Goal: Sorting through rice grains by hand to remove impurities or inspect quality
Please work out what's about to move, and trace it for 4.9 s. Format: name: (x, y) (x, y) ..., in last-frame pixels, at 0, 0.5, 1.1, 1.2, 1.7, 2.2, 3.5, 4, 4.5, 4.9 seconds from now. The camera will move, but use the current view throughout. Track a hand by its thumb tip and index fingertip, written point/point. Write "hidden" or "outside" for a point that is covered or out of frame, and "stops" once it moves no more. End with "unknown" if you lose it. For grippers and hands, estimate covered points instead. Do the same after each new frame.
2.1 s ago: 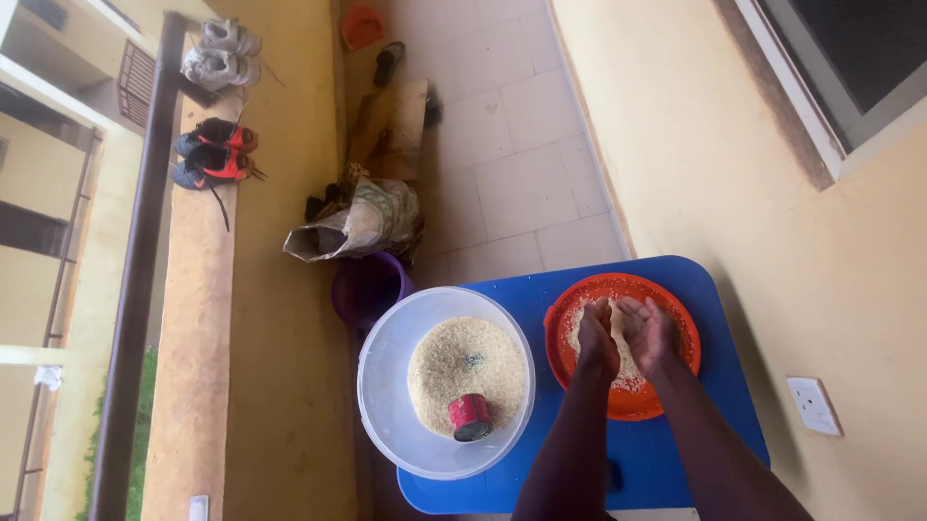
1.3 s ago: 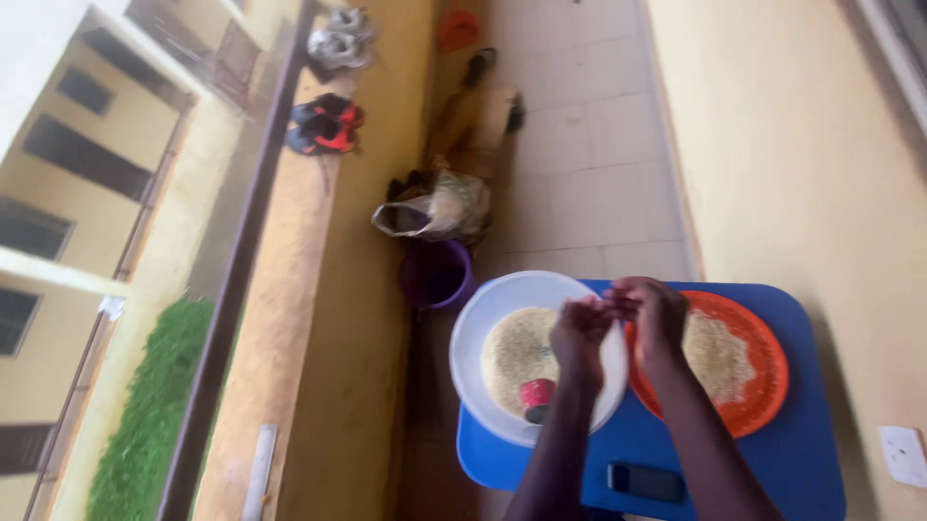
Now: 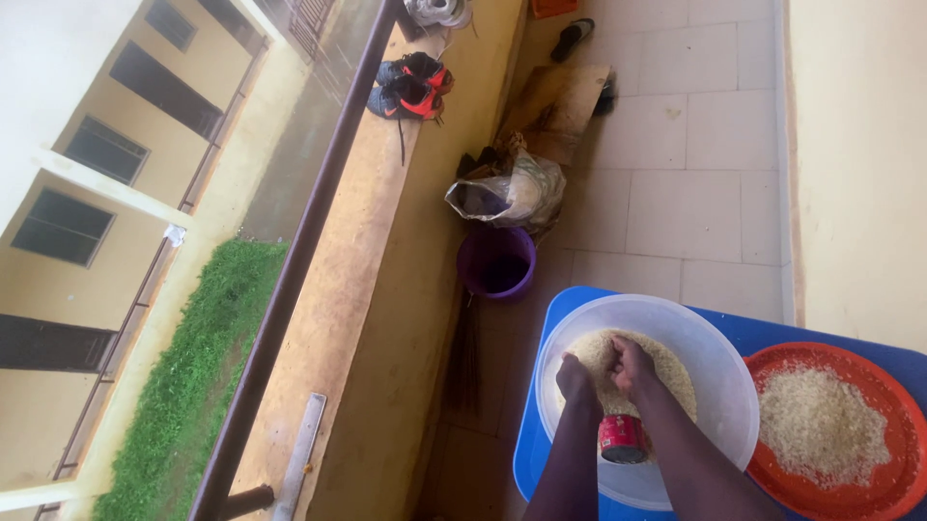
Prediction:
handful of rice grains: hidden (610, 346) (637, 344) (634, 349) (640, 345) (640, 348) (647, 342) (642, 353) (632, 363) (631, 354)
left hand: (570, 349)/(584, 366) (583, 338)/(603, 339) (606, 332)/(615, 333) (606, 329)/(616, 333) (611, 333)/(620, 338) (613, 330)/(621, 335) (624, 332)/(631, 335) (627, 334)/(631, 339) (624, 330)/(630, 332) (624, 327)/(630, 330)
right hand: (609, 328)/(605, 335) (616, 326)/(598, 318) (656, 320)/(624, 309) (656, 323)/(620, 306) (670, 329)/(628, 305) (667, 332)/(622, 305) (683, 311)/(637, 296) (676, 314)/(633, 308) (671, 325)/(616, 313) (662, 336)/(610, 317)

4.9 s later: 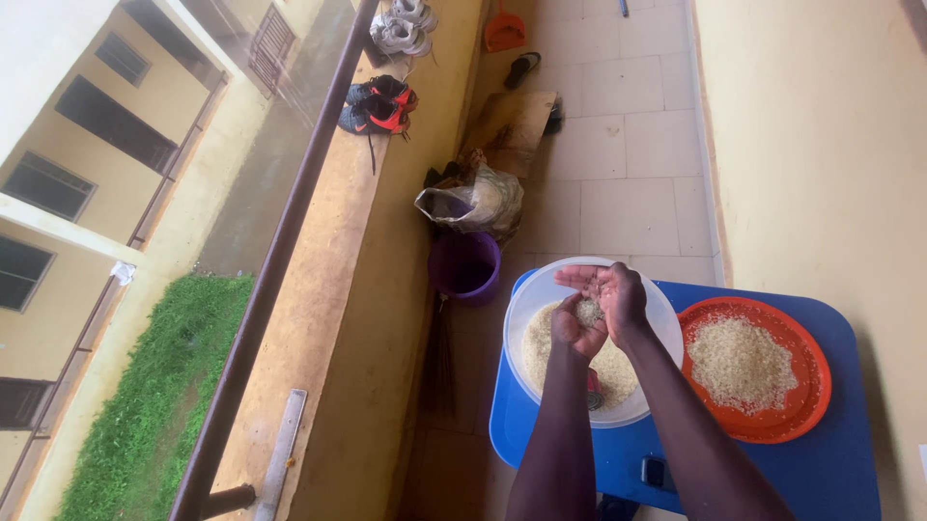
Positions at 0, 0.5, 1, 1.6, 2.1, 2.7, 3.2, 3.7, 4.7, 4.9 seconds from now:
handful of rice grains: (587, 311) (576, 302) (608, 306) (613, 309) stops
left hand: (579, 290)/(584, 290) (567, 278)/(575, 274) (581, 250)/(596, 258) (583, 249)/(599, 266) (589, 250)/(595, 274) (597, 252)/(609, 275) (600, 254)/(613, 275) (606, 259)/(632, 273) (616, 266)/(647, 263) (617, 264)/(649, 262)
right hand: (605, 273)/(564, 267) (647, 289)/(622, 281) (613, 292)/(603, 287) (608, 286)/(603, 286) (603, 285)/(599, 286) (602, 291)/(599, 291) (598, 297)/(600, 293) (595, 302)/(603, 294) (595, 314)/(609, 293) (589, 301)/(588, 296)

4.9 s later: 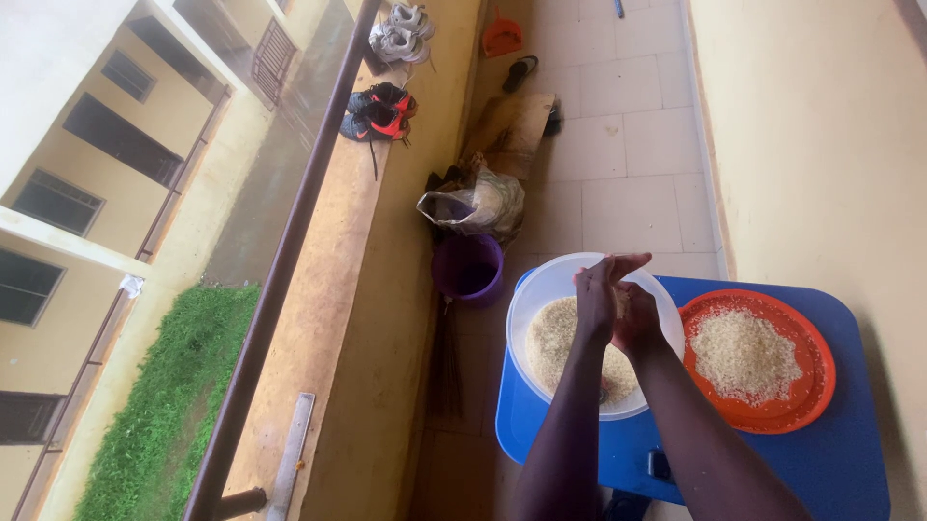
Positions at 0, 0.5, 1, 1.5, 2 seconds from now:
handful of rice grains: (618, 304) (628, 302) (614, 279) stops
left hand: (615, 257)/(647, 254) (553, 274)/(568, 264) (570, 287)/(581, 281) (574, 284)/(583, 278) (579, 278)/(586, 273)
right hand: (590, 295)/(589, 291) (629, 282)/(607, 270) (617, 245)/(598, 252) (620, 239)/(597, 245) (623, 237)/(597, 243)

